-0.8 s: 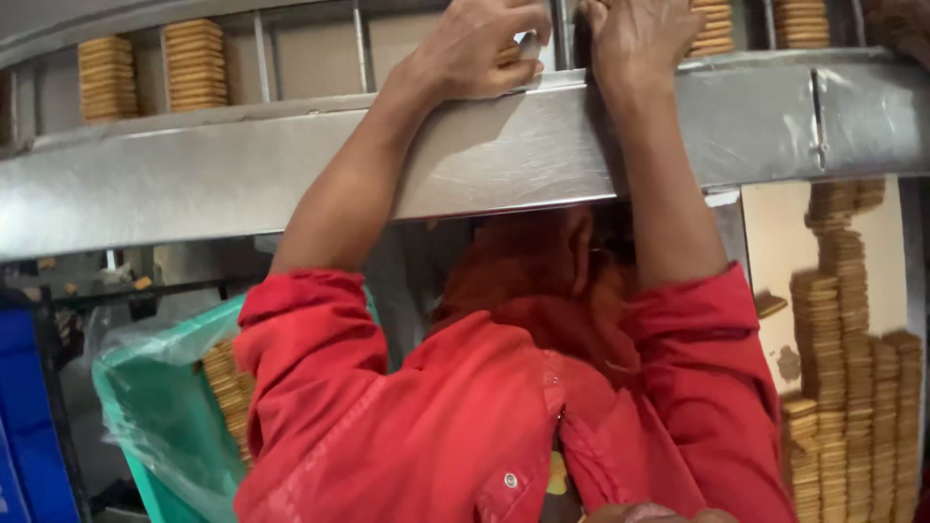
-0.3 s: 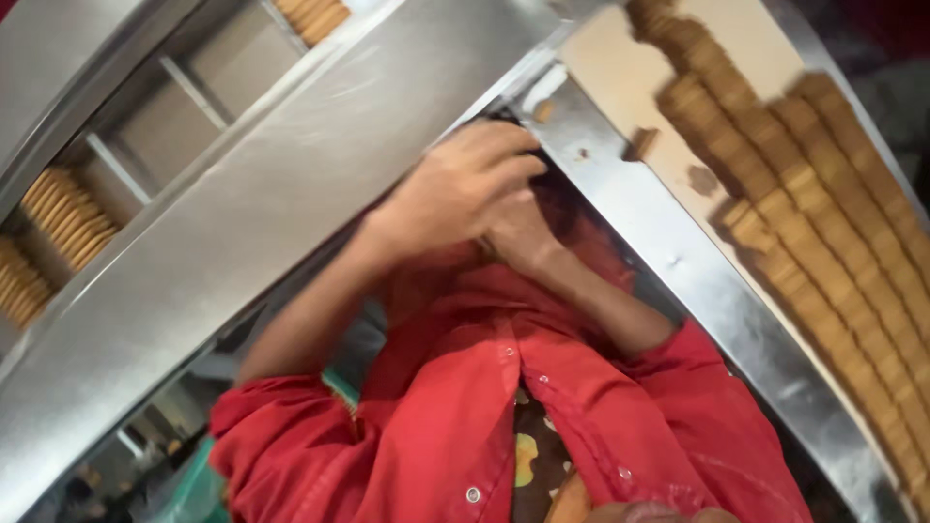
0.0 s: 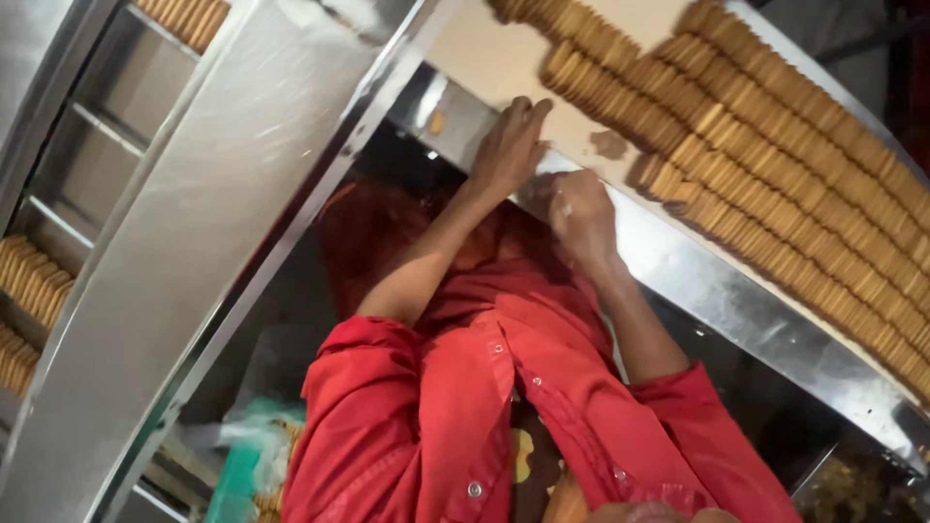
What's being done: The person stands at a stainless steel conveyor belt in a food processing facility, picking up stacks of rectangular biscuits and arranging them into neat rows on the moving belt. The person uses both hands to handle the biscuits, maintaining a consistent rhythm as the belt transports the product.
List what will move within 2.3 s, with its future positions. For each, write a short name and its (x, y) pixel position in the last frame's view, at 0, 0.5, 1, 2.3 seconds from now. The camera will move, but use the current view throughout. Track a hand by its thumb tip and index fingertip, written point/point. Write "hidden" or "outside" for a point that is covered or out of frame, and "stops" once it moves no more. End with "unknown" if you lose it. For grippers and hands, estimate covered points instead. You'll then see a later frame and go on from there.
stack of golden rectangular biscuits: (607, 96) (589, 95) (557, 143) hidden
left hand: (543, 146)/(544, 105) (510, 118)/(509, 55) (562, 155)/(578, 102) (93, 347)/(81, 347)
right hand: (551, 198)/(549, 190) (614, 155)/(621, 115) (560, 155)/(583, 108) (408, 186)/(402, 143)

